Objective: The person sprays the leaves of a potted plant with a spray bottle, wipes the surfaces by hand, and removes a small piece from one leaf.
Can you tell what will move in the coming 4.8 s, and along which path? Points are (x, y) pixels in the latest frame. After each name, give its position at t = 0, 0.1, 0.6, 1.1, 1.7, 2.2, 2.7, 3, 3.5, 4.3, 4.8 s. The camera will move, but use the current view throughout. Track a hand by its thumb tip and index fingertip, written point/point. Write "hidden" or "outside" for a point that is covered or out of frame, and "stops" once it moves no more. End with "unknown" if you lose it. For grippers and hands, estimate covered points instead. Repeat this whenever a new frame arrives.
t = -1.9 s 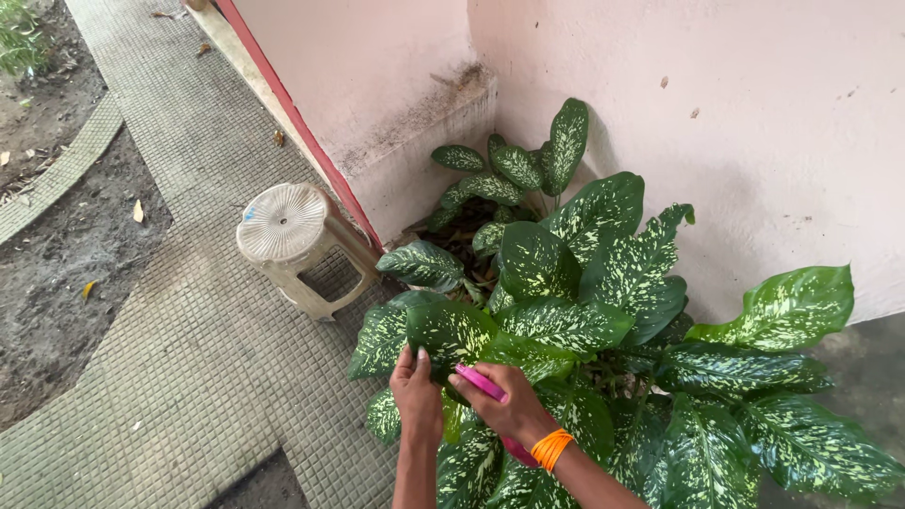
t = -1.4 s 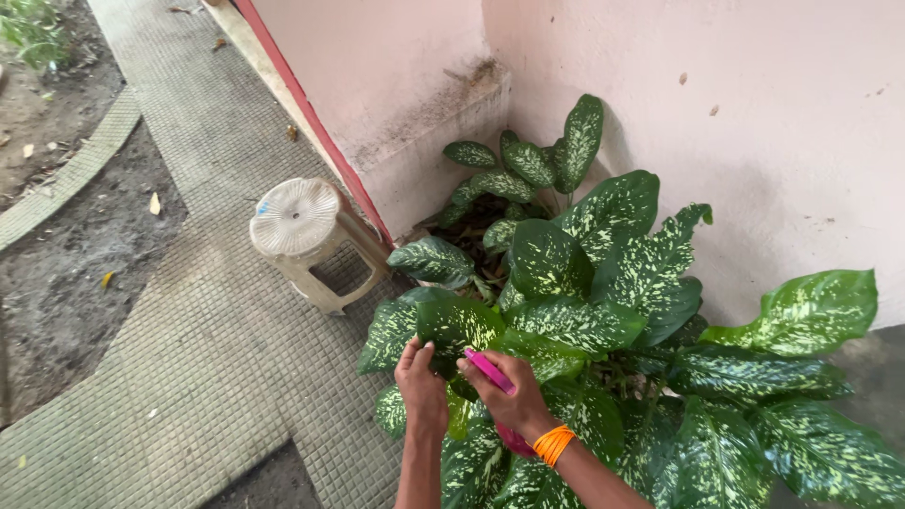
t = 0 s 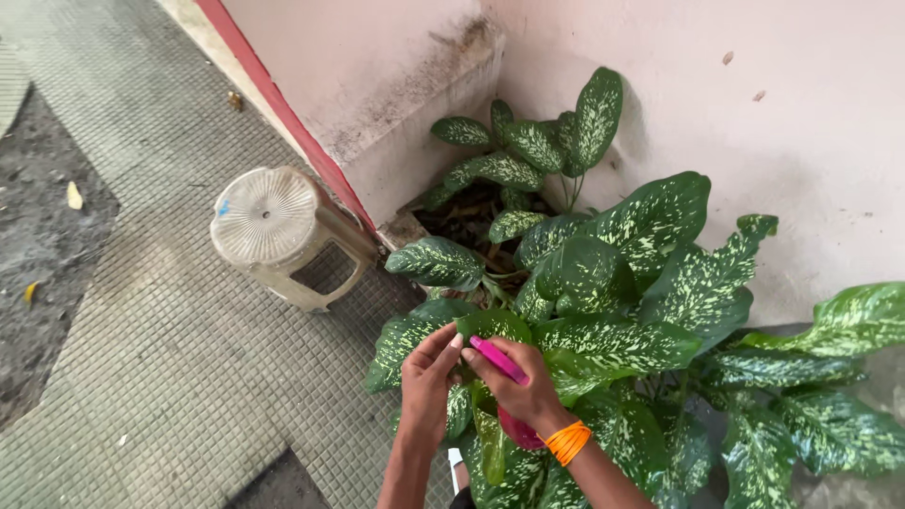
pink spray bottle: (512, 397) (507, 396) (483, 387) (488, 400) (514, 415) (504, 412) (507, 407) (515, 417) (521, 432) (540, 458) (546, 465)
left hand: (455, 341)/(461, 325) (457, 339)/(465, 330) (434, 315)/(444, 319) (417, 312)/(431, 303) (413, 317)/(427, 310) (416, 323)/(428, 314) (419, 323)/(433, 313) (420, 322)/(434, 312) (417, 320)/(430, 310) (410, 317)/(423, 307) (406, 312)/(421, 305)
right hand: (467, 356)/(476, 369) (465, 357)/(463, 361) (445, 340)/(455, 358) (445, 353)/(455, 370) (476, 357)/(482, 366) (474, 352)/(479, 363) (481, 349)/(490, 373) (488, 351)/(494, 368) (494, 369)/(497, 385) (512, 382)/(517, 396) (516, 392)/(527, 403)

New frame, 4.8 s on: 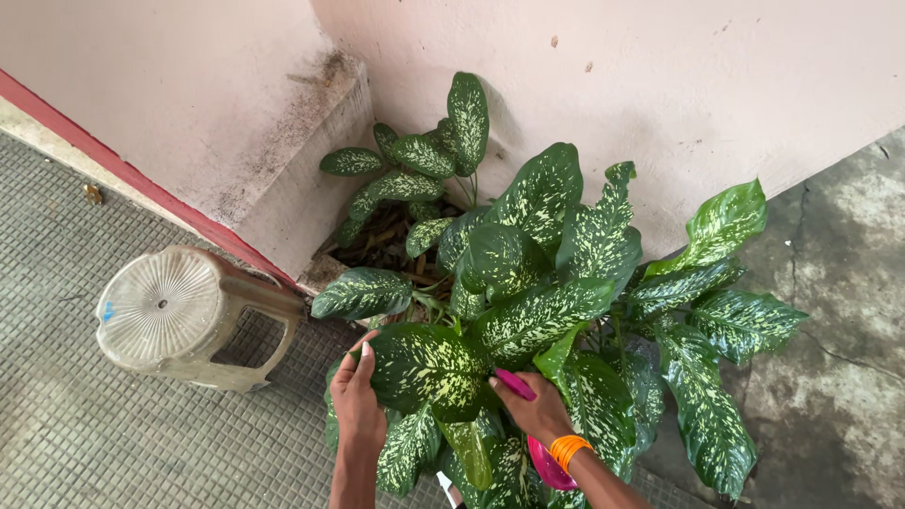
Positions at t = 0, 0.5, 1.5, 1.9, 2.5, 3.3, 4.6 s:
pink spray bottle: (540, 440) (541, 443) (539, 424) (561, 423) (579, 413) (583, 414) (566, 396)
left hand: (364, 346)/(377, 333) (361, 345)/(374, 332) (460, 369)/(493, 415) (468, 327)/(507, 370) (508, 338)/(512, 335) (554, 323)/(557, 311) (539, 329)/(531, 304)
right hand: (493, 383)/(505, 388) (493, 385)/(504, 390) (501, 375)/(508, 385) (530, 366)/(528, 373) (563, 350)/(553, 353) (566, 356)/(564, 356) (551, 330)/(547, 335)

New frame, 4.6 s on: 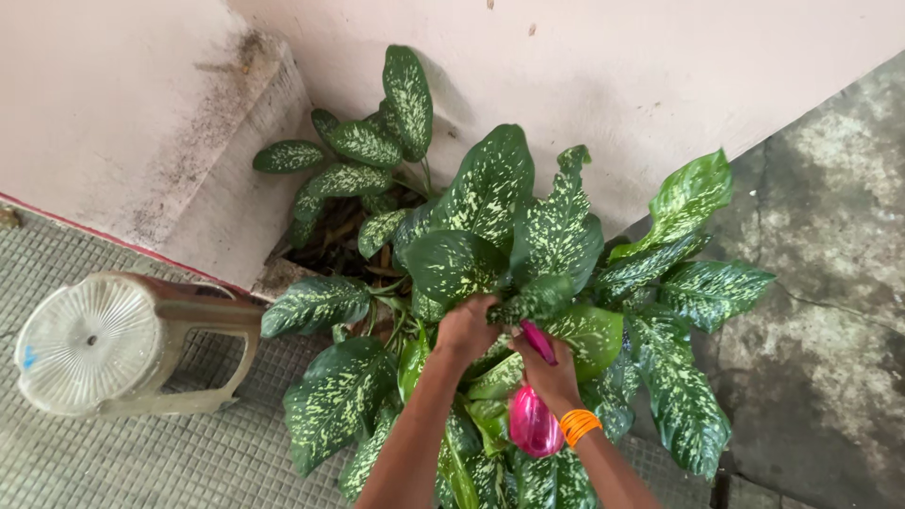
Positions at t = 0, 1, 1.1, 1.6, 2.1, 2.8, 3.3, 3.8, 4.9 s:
pink spray bottle: (536, 403) (477, 424) (470, 420) (451, 404) (446, 411) (422, 413) (434, 416) (437, 422) (447, 419)
left hand: (503, 331)/(493, 303) (385, 330)/(384, 325) (388, 331)/(386, 325) (404, 367)/(394, 353) (362, 342)/(363, 327) (341, 346)/(366, 330) (342, 342)/(367, 332) (339, 341)/(364, 333) (330, 347)/(356, 337)
right hand: (514, 334)/(512, 337) (436, 378)/(442, 386) (427, 377)/(434, 381) (410, 360)/(416, 369) (392, 376)/(400, 380) (362, 376)/(389, 397) (384, 374)/(401, 391) (382, 386)/(401, 402) (390, 375)/(407, 391)

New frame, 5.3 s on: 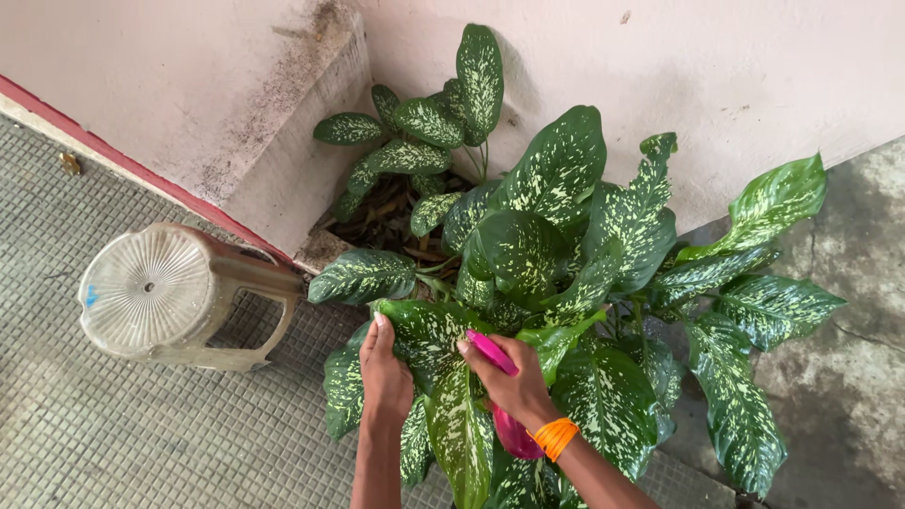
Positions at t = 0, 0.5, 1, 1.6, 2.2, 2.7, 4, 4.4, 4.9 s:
pink spray bottle: (511, 403) (516, 419) (507, 421) (522, 407) (544, 407) (539, 411) (517, 426) (518, 408) (523, 414)
left hand: (379, 316)/(402, 309) (378, 315)/(399, 311) (380, 313)/(403, 308) (490, 303)/(481, 283) (539, 307)/(540, 292) (528, 294)/(524, 295) (425, 302)/(441, 305) (413, 306)/(430, 305) (401, 312)/(416, 307)
right hand: (465, 352)/(473, 355) (468, 364)/(474, 378) (449, 380)/(467, 398) (497, 342)/(494, 353) (541, 348)/(535, 342) (513, 355)/(513, 367) (472, 373)/(480, 386) (480, 355)/(480, 363) (478, 363)/(485, 382)

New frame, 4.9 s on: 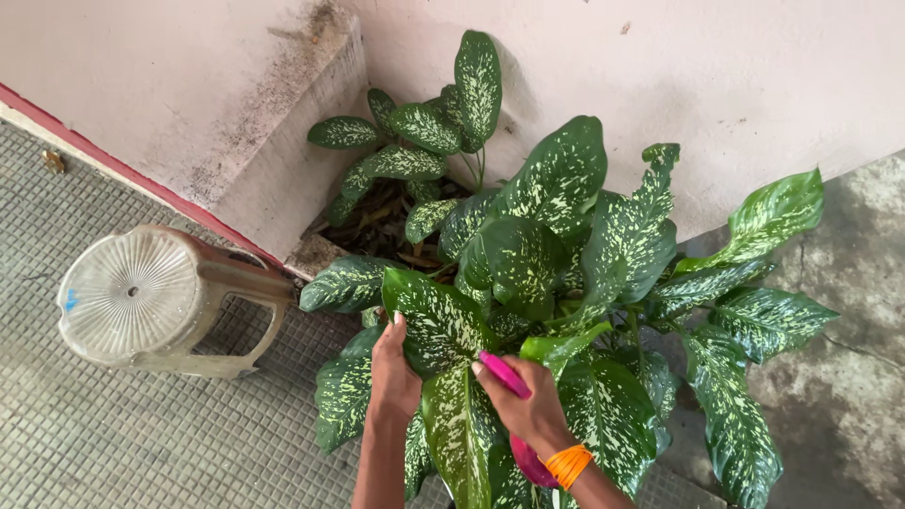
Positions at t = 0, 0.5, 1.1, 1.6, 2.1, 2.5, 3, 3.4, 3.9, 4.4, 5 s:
pink spray bottle: (523, 423) (508, 425) (498, 445) (487, 407) (478, 404) (481, 416) (483, 428) (492, 430) (490, 392) (502, 380) (500, 382)
left hand: (399, 316)/(415, 311) (397, 315)/(414, 312) (393, 318)/(408, 317) (390, 313)/(410, 313) (417, 332)/(423, 345) (397, 301)/(426, 302) (401, 299)/(428, 300) (397, 298)/(427, 301) (385, 301)/(418, 296) (381, 306)/(412, 296) (395, 305)/(420, 291)
right hand: (478, 370)/(484, 389) (455, 382)/(471, 404) (445, 406)/(462, 423) (451, 362)/(456, 367) (442, 360)/(448, 368) (442, 374)/(449, 384) (441, 387)/(455, 402) (457, 388)/(470, 406) (457, 343)/(465, 364) (471, 335)/(475, 354) (476, 346)/(480, 341)

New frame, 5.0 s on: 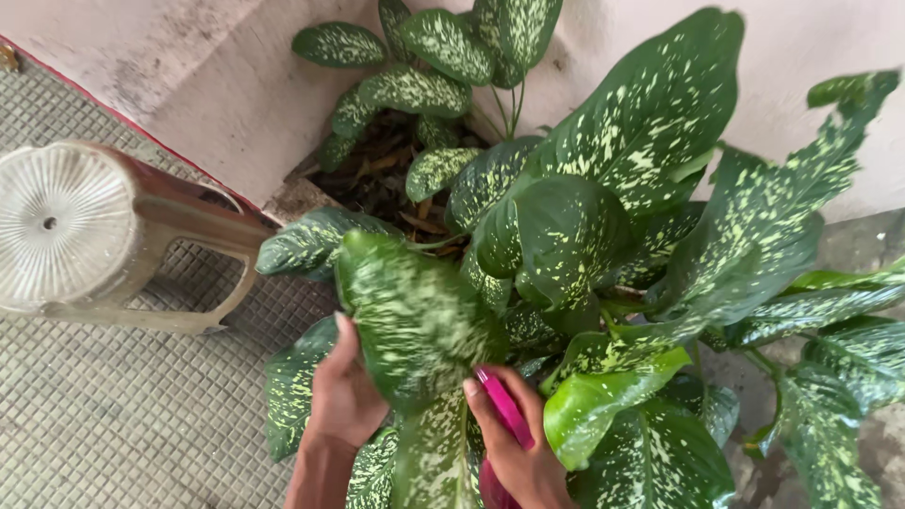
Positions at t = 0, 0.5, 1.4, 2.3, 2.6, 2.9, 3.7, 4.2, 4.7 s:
pink spray bottle: (503, 444) (505, 450) (497, 474) (520, 444) (531, 449) (536, 456) (579, 367) (671, 421) outside
left hand: (354, 315)/(396, 295) (429, 327)/(446, 333) (398, 317)/(435, 313) (379, 329)/(420, 321) (375, 329)/(418, 316) (373, 325)/(414, 314) (406, 326)/(377, 323) (636, 345)/(627, 294) (766, 353)/(785, 318)
right hand: (473, 385)/(480, 372) (480, 395)/(477, 410) (466, 436)/(483, 428) (483, 422)/(489, 415) (494, 422)/(505, 426) (502, 436)/(510, 430) (555, 326)/(598, 291) (638, 393)/(636, 383) outside/(898, 437)

